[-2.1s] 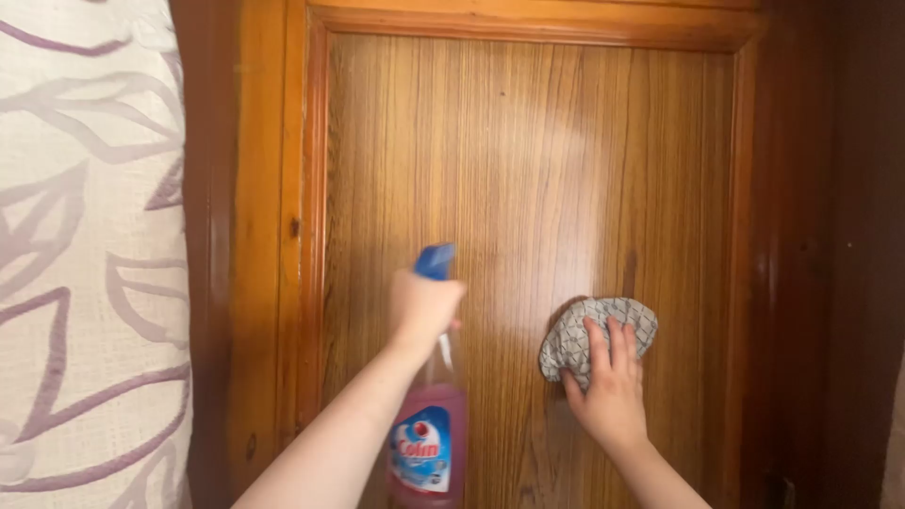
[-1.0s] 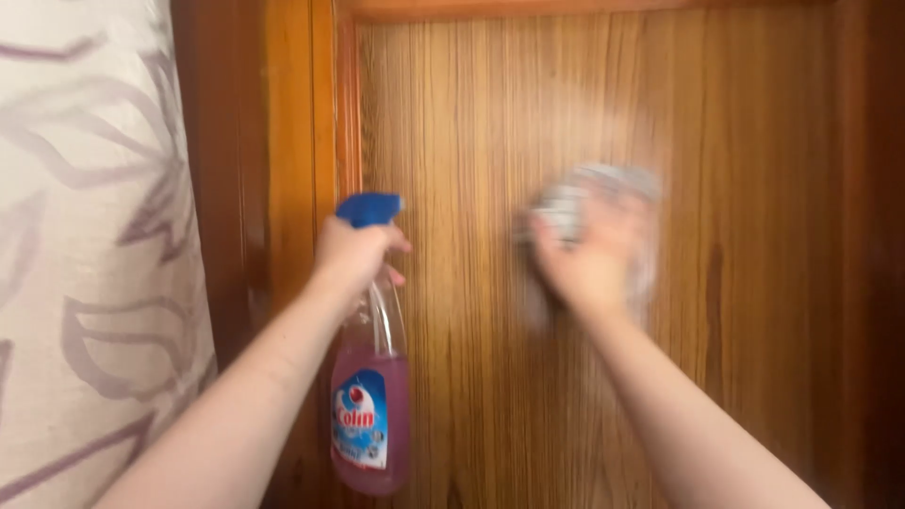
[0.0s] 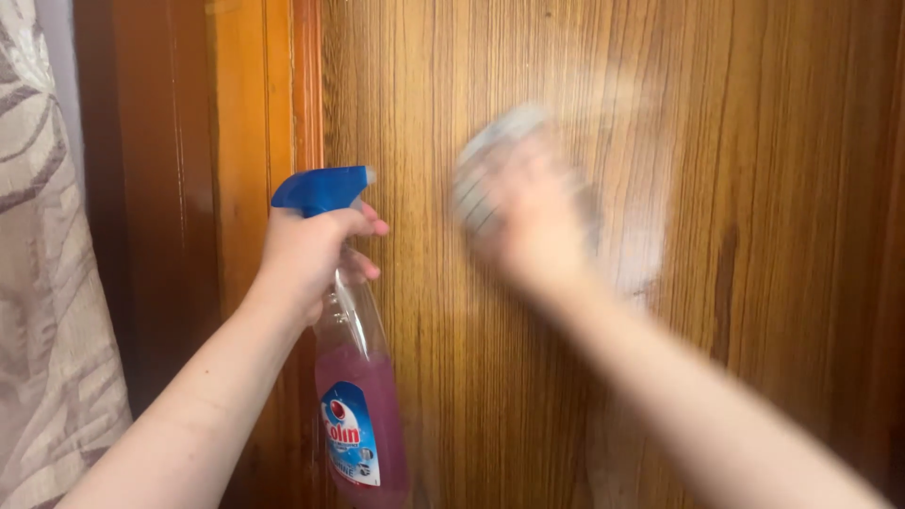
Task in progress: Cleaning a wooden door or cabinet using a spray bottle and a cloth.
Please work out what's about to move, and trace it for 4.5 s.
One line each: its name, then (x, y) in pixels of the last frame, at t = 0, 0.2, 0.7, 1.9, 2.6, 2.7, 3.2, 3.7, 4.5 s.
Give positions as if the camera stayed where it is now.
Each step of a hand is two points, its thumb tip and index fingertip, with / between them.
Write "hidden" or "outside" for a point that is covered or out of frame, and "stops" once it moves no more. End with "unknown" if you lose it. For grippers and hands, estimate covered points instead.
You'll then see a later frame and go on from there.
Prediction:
pink spray bottle with blue nozzle: (353, 353) (346, 371) (344, 411) (324, 497) outside outside outside (316, 467) (349, 462)
grey patterned cloth: (520, 184) (472, 330) hidden (754, 341) (506, 421) (603, 359) (487, 355) (748, 259) (720, 309)
left hand: (366, 222)/(367, 177) (364, 239)/(367, 196) (362, 279)/(356, 270) (354, 339)/(348, 322) (342, 364)/(331, 356) (342, 365)/(329, 342) (355, 358)/(344, 342) (348, 341)/(354, 322) (373, 333)/(380, 317)
right hand: (498, 231)/(489, 162) (467, 381)/(434, 323) unknown

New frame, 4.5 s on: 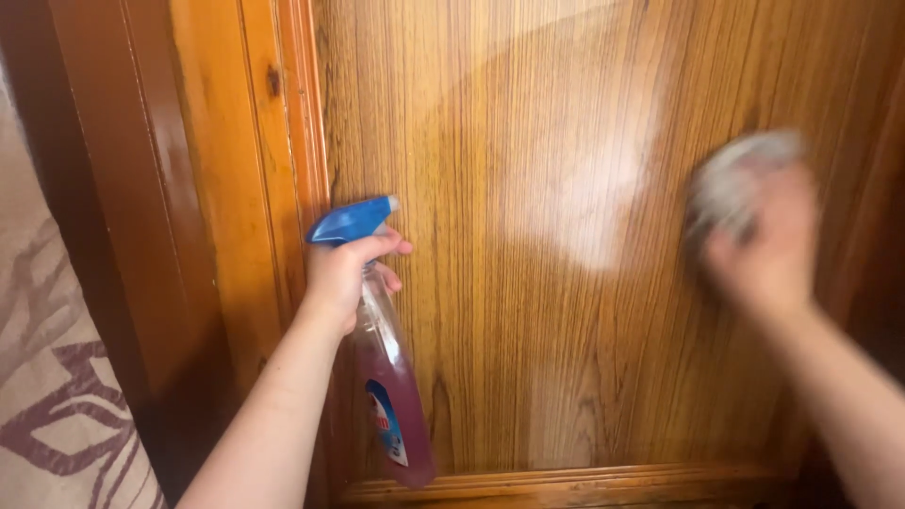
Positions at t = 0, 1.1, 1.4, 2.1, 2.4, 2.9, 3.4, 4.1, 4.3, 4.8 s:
pink spray bottle with blue nozzle: (382, 353) (447, 257) (540, 141) (660, 117) (675, 216) (670, 299) (671, 301) (668, 286) (669, 240) (503, 25)
grey patterned cloth: (742, 195) (850, 63) outside outside (846, 117) (838, 207) (838, 222) (844, 212) (842, 209) outside
left hand: (391, 236)/(394, 219) (493, 113)/(493, 72) outside outside (837, 84)/(824, 82) (803, 182)/(791, 178) (803, 184)/(789, 191) (814, 162)/(795, 159) (776, 87)/(763, 80) outside
right hand: (716, 217)/(723, 172) (800, 115)/(855, 9) outside outside outside/(875, 36) (901, 176)/(853, 145) outside/(855, 158) outside/(863, 147) outside/(867, 136) outside

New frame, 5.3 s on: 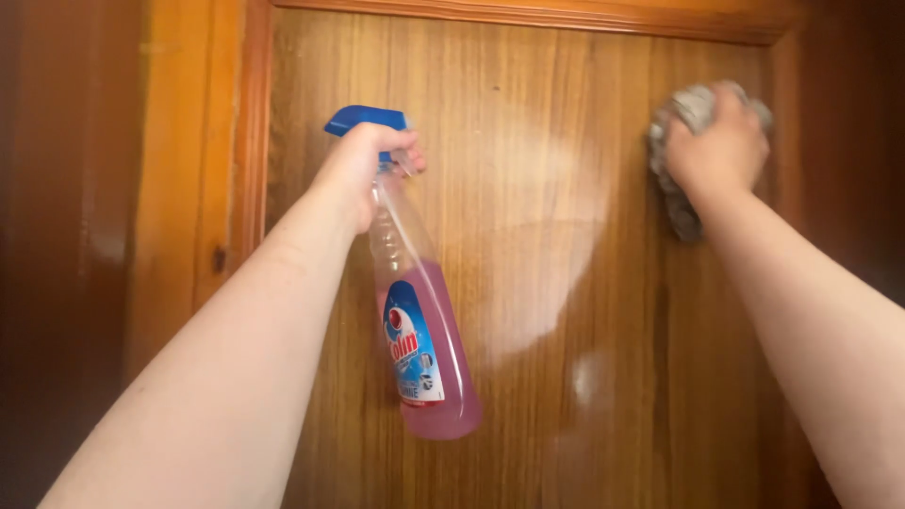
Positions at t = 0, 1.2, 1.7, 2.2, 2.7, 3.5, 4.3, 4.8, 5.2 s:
pink spray bottle with blue nozzle: (410, 276) (388, 256) (381, 262) (379, 258) (384, 268) (261, 246) (240, 299) (237, 335) outside
grey patterned cloth: (700, 146) (631, 67) (700, 146) (511, 255) (766, 148) (450, 76) (413, 74) (383, 315) (575, 377)
left hand: (409, 133)/(408, 135) (398, 99)/(403, 101) (389, 111)/(396, 116) (394, 105)/(399, 110) (400, 111)/(407, 116) (279, 91)/(288, 95) (267, 137)/(281, 144) (264, 186)/(268, 199) (379, 407)/(383, 401)
right hand: (669, 126)/(704, 89) (600, 82)/(623, 27) (655, 170)/(664, 133) (498, 300)/(478, 232) (734, 125)/(762, 102) (417, 103)/(415, 33) (389, 93)/(381, 37) (371, 356)/(343, 305) (569, 420)/(563, 377)

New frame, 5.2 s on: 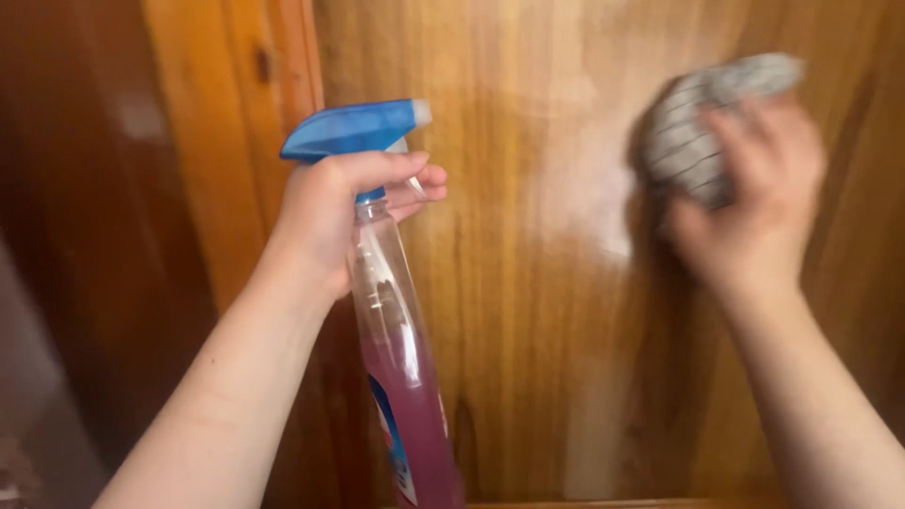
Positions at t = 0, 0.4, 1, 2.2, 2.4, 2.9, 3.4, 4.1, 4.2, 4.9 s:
pink spray bottle with blue nozzle: (393, 325) (474, 398) (486, 428) (497, 491) (514, 505) (575, 497) outside outside outside (482, 428)
grey patterned cloth: (714, 134) (667, 256) (691, 251) (694, 332) (838, 378) outside (885, 465) outside outside (611, 403)
left hand: (406, 158)/(417, 154) (504, 252)/(507, 219) (515, 285)/(515, 247) (539, 376)/(533, 335) (571, 399)/(567, 359) (632, 410)/(622, 373) (882, 479)/(876, 453) (837, 457)/(810, 435) (775, 439)/(757, 393) (533, 327)/(521, 286)
right hand: (685, 197)/(694, 132) (655, 307)/(662, 245) (665, 301)/(676, 230) (711, 395)/(695, 328) (803, 361)/(844, 307) outside outside/(882, 400) outside outside (613, 436)/(582, 387)

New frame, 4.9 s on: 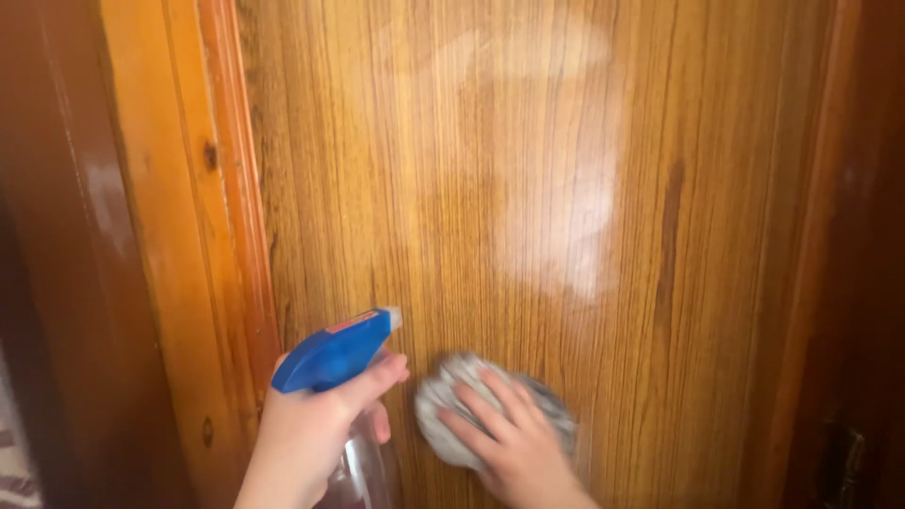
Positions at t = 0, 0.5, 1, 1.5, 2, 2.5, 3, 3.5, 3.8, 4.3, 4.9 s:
pink spray bottle with blue nozzle: (351, 460) (235, 497) outside outside outside outside outside outside outside outside outside
grey patterned cloth: (488, 410) (593, 201) (539, 383) (343, 274) (430, 329) (262, 429) (341, 409) outside outside outside (749, 489)
left hand: (392, 361)/(387, 321) (267, 375)/(260, 339) (233, 375)/(231, 358) (163, 458)/(152, 410) (155, 381)/(130, 344) (117, 446)/(113, 358) (103, 508)/(120, 439) outside outside outside outside
right hand: (494, 439)/(461, 400) (567, 227)/(576, 190) (539, 424)/(520, 386) (333, 318)/(292, 268) (449, 385)/(407, 342) (266, 481)/(188, 439) (357, 462)/(297, 426) outside outside outside (719, 508)/(743, 464)

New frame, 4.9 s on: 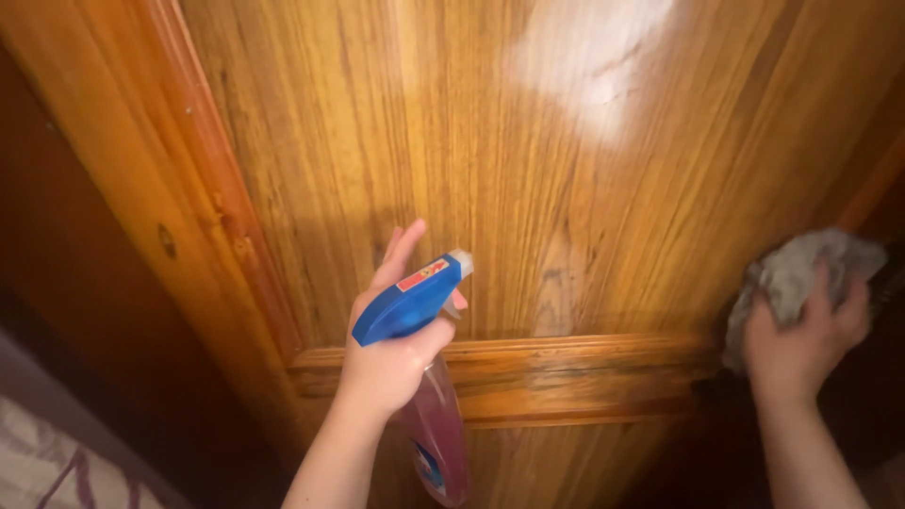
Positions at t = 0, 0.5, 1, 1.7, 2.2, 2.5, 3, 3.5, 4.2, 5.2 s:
pink spray bottle with blue nozzle: (428, 389) (411, 406) (387, 366) (307, 316) (273, 318) (285, 335) (294, 371) (275, 412) outside outside
grey patterned cloth: (799, 290) (657, 292) (785, 55) outside (468, 100) (438, 238) (415, 268) (413, 255) outside outside
left hand: (439, 320)/(453, 265) (422, 343)/(438, 320) (403, 318)/(418, 291) (344, 316)/(345, 256) (316, 246)/(307, 224) (339, 262)/(337, 233) (333, 280)/(325, 230) (318, 281)/(320, 217) outside outside
right hand: (755, 304)/(804, 268) (619, 311)/(670, 272) (745, 140)/(779, 60) (550, 52)/outside (461, 143)/(434, 62) (460, 173)/(416, 171) (448, 206)/(397, 206) (452, 190)/(395, 186) outside outside

